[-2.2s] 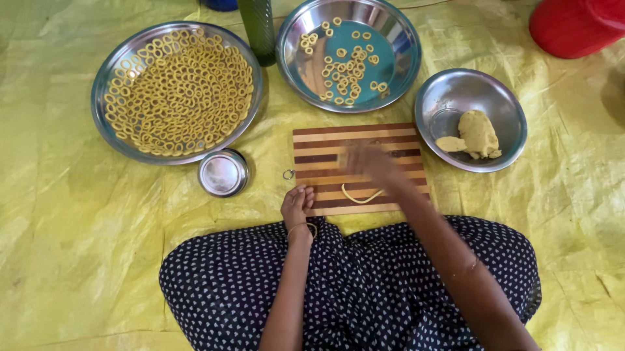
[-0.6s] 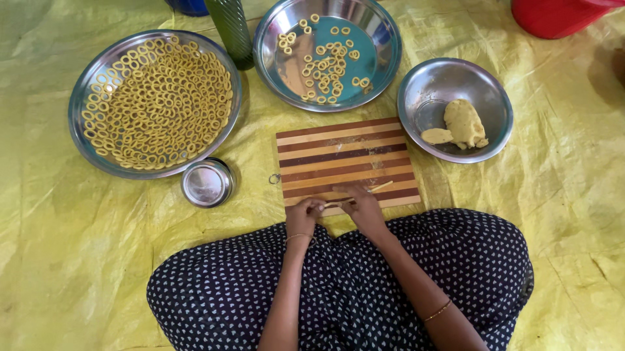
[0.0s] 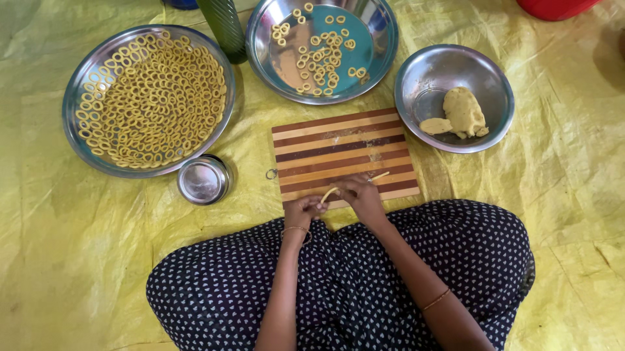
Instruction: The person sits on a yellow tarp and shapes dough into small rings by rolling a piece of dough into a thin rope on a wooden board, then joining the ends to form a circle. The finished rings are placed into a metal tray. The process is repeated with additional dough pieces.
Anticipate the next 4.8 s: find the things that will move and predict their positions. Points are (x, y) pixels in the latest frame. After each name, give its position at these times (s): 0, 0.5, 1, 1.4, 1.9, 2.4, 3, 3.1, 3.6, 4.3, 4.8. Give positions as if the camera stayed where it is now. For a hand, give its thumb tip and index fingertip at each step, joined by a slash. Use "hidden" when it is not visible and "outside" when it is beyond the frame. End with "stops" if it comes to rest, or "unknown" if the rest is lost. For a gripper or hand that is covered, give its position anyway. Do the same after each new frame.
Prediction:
left hand: (323, 204)/(326, 197) (319, 200)/(321, 198) (314, 195)/(316, 193) (319, 196)/(319, 192) (322, 196)/(322, 192) (323, 198)/(323, 191) (322, 201)/(323, 194) (320, 201)/(320, 195) (307, 192)/(309, 189) (296, 186)/(307, 188) (301, 186)/(302, 191)

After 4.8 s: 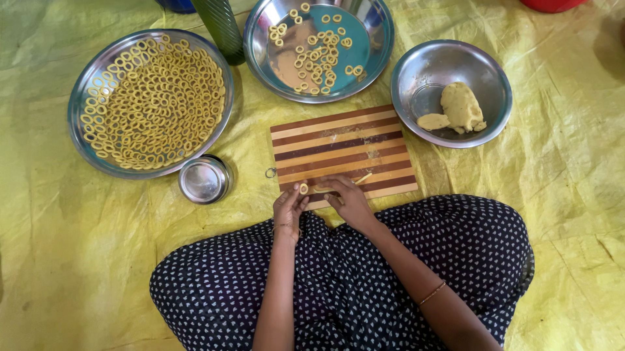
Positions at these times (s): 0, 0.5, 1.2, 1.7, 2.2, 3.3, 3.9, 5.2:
thin yellow dough rope: (344, 188) (343, 188) (344, 189) (347, 187) (347, 187) (347, 187) (344, 186) (351, 158)
small yellow dough ring: (303, 188) (301, 186) (310, 188) (322, 194) (324, 204) hidden hidden hidden
left hand: (299, 185)/(300, 189) (293, 185)/(302, 187) (309, 191)/(310, 187) (322, 199)/(316, 194) (314, 192)/(304, 175) (289, 197)/(275, 188) (301, 196)/(292, 181) (341, 137)/(315, 116)
right hand: (326, 198)/(321, 186) (326, 198)/(321, 186) (325, 198)/(321, 186) (324, 204)/(318, 186) (328, 207)/(321, 202) (400, 173)/(393, 166) (373, 184)/(361, 174) (377, 171)/(374, 160)

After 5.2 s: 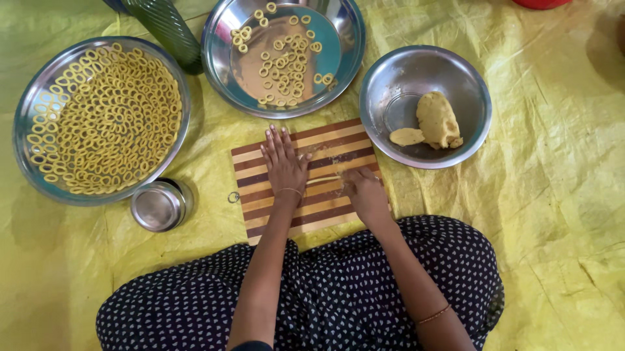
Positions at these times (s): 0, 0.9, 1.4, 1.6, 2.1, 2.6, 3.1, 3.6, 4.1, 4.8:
thin yellow dough rope: (314, 180) (329, 178) (311, 213) (312, 197) (323, 199) (317, 225) (318, 224) (317, 214) (308, 224) (309, 225)
left hand: (311, 150)/(282, 127) (331, 143)/(303, 120) (354, 209)/(331, 179) (341, 173)/(319, 147) (345, 186)/(324, 159) (270, 216)/(266, 204) (310, 214)/(319, 208) (315, 218)/(320, 214) (306, 212)/(307, 204) (309, 215)/(311, 207)
right hand: (348, 188)/(346, 175) (351, 175)/(352, 168) (352, 176)/(352, 167) (353, 176)/(351, 166) (351, 174)/(351, 165) (320, 217)/(314, 206) (324, 216)/(322, 212) (332, 204)/(330, 200) (321, 216)/(319, 210) (320, 216)/(318, 212)

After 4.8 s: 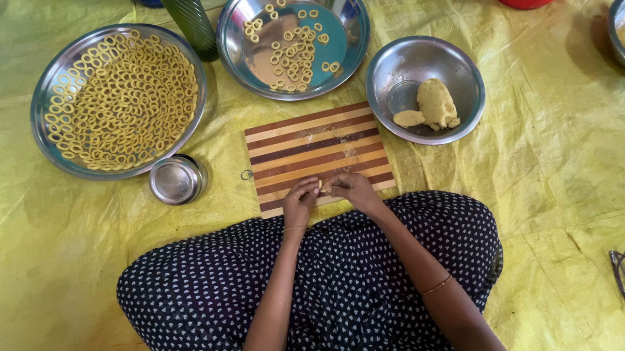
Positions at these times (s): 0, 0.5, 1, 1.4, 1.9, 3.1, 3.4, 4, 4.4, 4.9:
thin yellow dough rope: (324, 189) (326, 189) (326, 188) (327, 183) (322, 185) (315, 190) (315, 190) (315, 191) (305, 188) (305, 188)
small yellow dough ring: hidden hidden hidden hidden (309, 181) (305, 179) (306, 180) (309, 177) (321, 185) (327, 200)
left hand: (318, 191)/(320, 184) (321, 193)/(321, 181) (321, 192)/(322, 184) (319, 192)/(320, 187) (307, 183)/(310, 178) (304, 181)/(308, 177) (305, 181)/(308, 176) (308, 183)/(310, 181) (320, 190)/(317, 188) (301, 182)/(301, 183)
right hand: (329, 191)/(327, 188) (330, 190)/(327, 187) (330, 190)/(327, 188) (335, 183)/(331, 181) (331, 189)/(322, 175) (327, 190)/(322, 174) (327, 190)/(322, 175) (328, 190)/(322, 174) (322, 199)/(315, 180) (319, 208)/(314, 203)

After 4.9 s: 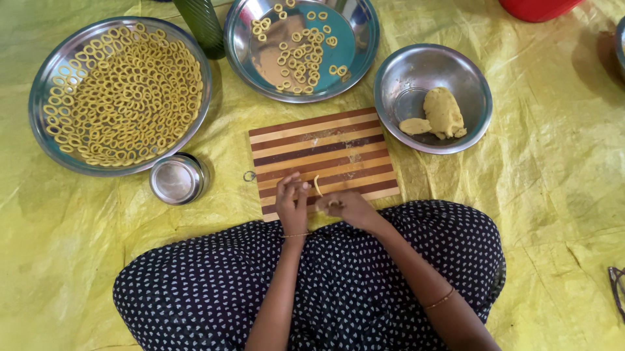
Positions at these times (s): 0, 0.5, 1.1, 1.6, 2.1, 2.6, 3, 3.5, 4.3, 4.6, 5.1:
thin yellow dough rope: (318, 190) (318, 190) (318, 190) (331, 204) (334, 196) (331, 191) (328, 177) (323, 163) (330, 156) (333, 173) (336, 175)
left hand: (307, 184)/(307, 185) (298, 183)/(301, 181) (309, 187)/(309, 169) (311, 204)/(316, 187) (305, 195)/(311, 186) (297, 194)/(296, 186) (341, 183)/(319, 156) (328, 152)/(301, 131) (343, 144)/(317, 120) (352, 185)/(332, 157) (315, 173)/(289, 156)
right hand: (324, 211)/(319, 205) (320, 144)/(317, 133) (348, 200)/(346, 191) (340, 201)/(338, 201) (342, 195)/(341, 186) (347, 190)/(344, 180) (349, 181)/(346, 170) (348, 179)/(347, 169) (359, 168)/(356, 158) stops

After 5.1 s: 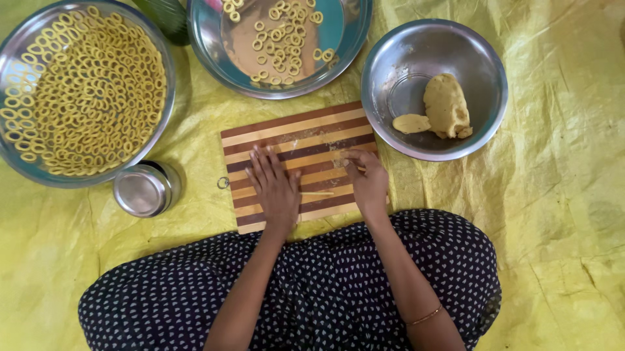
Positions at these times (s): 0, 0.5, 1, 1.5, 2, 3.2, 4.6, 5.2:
thin yellow dough rope: (305, 193) (302, 189) (302, 198) (306, 191) (297, 208) (299, 198) (301, 206) (301, 203)
left hand: (297, 167)/(268, 147) (297, 159)/(269, 134) (323, 182)/(299, 154) (320, 169)/(291, 142) (251, 214)/(247, 200) (290, 207)/(296, 202) (288, 214)/(298, 204) (288, 206)/(289, 202)
right hand: (347, 163)/(345, 154) (346, 163)/(345, 154) (345, 164)/(343, 157) (344, 164)/(343, 157) (323, 198)/(318, 187) (308, 206)/(305, 196) (310, 205)/(310, 179) (308, 203)/(313, 176)

